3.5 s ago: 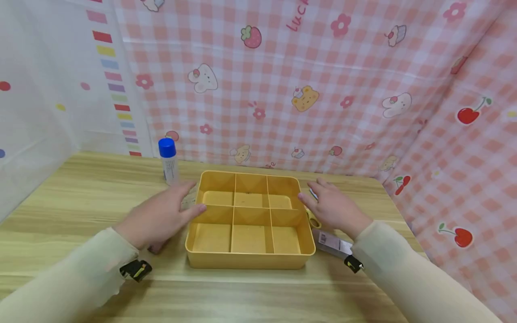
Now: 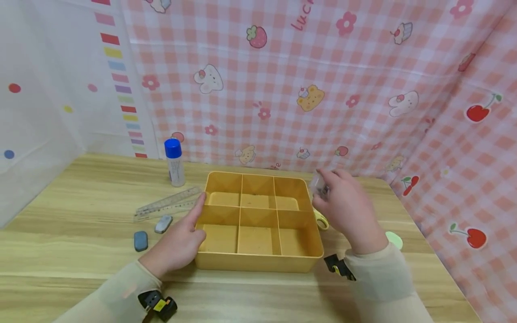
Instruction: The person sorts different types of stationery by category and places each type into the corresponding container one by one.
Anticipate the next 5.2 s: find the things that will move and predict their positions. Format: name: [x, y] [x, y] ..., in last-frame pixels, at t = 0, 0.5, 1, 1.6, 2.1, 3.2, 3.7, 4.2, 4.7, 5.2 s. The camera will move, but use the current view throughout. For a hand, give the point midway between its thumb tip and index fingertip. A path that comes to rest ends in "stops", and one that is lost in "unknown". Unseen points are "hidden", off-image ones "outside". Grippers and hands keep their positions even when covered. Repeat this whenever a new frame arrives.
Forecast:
pale purple plastic case: [318, 187] [299, 183] [290, 188] [287, 193] [286, 194] [276, 197] [276, 196] [276, 195] [277, 195] [283, 199]
right hand: [314, 180] [294, 178] [285, 184] [282, 189] [282, 190] [274, 193] [276, 194] [276, 194] [277, 193] [304, 184]

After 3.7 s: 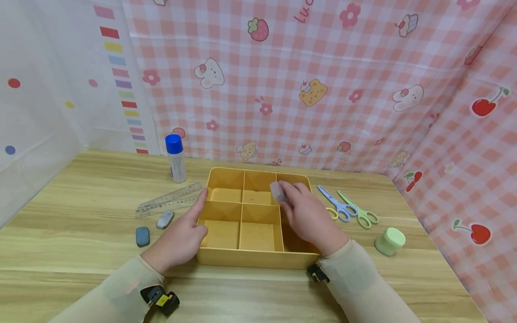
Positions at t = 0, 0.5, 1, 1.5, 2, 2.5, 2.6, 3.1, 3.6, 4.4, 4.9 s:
yellow scissors: [331, 213] [331, 213] [331, 213] [331, 213] [331, 213] [331, 213] [331, 213] [322, 213] [323, 213] [324, 211] [332, 194]
right hand: [277, 191] [277, 190] [279, 189] [306, 181] [324, 193] [323, 205] [324, 204] [319, 211] [320, 219] [320, 218] [329, 209]

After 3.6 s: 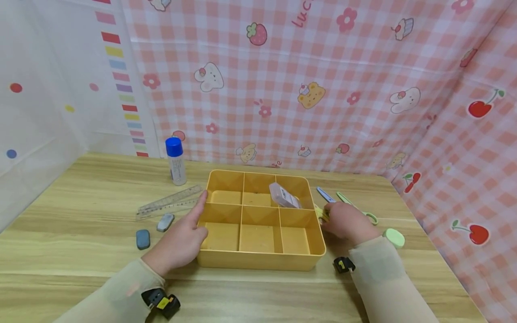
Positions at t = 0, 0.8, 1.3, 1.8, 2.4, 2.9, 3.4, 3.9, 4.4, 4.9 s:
yellow scissors: [321, 214] [322, 212] [330, 194] [327, 194] [324, 203] [318, 217] [312, 222] [311, 228] [313, 227] [316, 227]
right hand: [319, 221] [319, 220] [328, 210] [324, 210] [321, 219] [319, 229] [318, 236] [321, 240] stops

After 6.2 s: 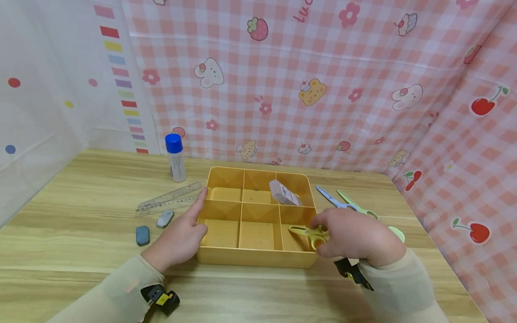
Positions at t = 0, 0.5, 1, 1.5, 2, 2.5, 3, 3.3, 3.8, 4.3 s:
light green scissors: [355, 206] [355, 206] [355, 206] [355, 206] [355, 206] [355, 206] [355, 206] [355, 206] [355, 206] [338, 200]
right hand: [311, 237] [308, 238] [308, 236] [309, 237] [311, 225] [325, 198] [337, 200] [344, 215] unknown

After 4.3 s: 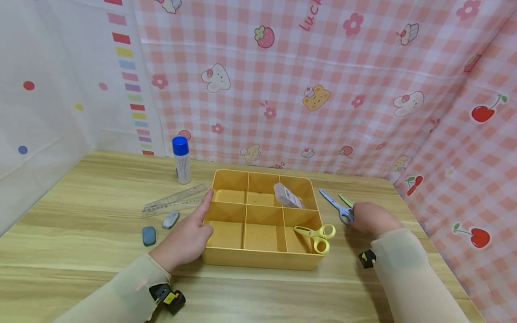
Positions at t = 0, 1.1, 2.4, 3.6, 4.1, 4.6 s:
light green scissors: [347, 201] [345, 200] [347, 201] hidden hidden [352, 211]

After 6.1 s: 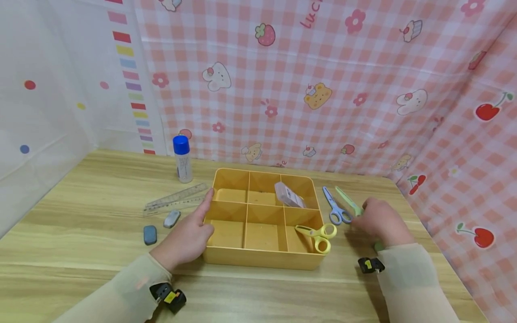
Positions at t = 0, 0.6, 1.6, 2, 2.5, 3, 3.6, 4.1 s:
light green scissors: [353, 205] [348, 200] [335, 200] [330, 201] [330, 203] [329, 207] [327, 212] [327, 215]
right hand: [352, 216] [347, 207] [329, 207] [329, 208] [328, 211] [326, 216] [326, 220] [325, 223]

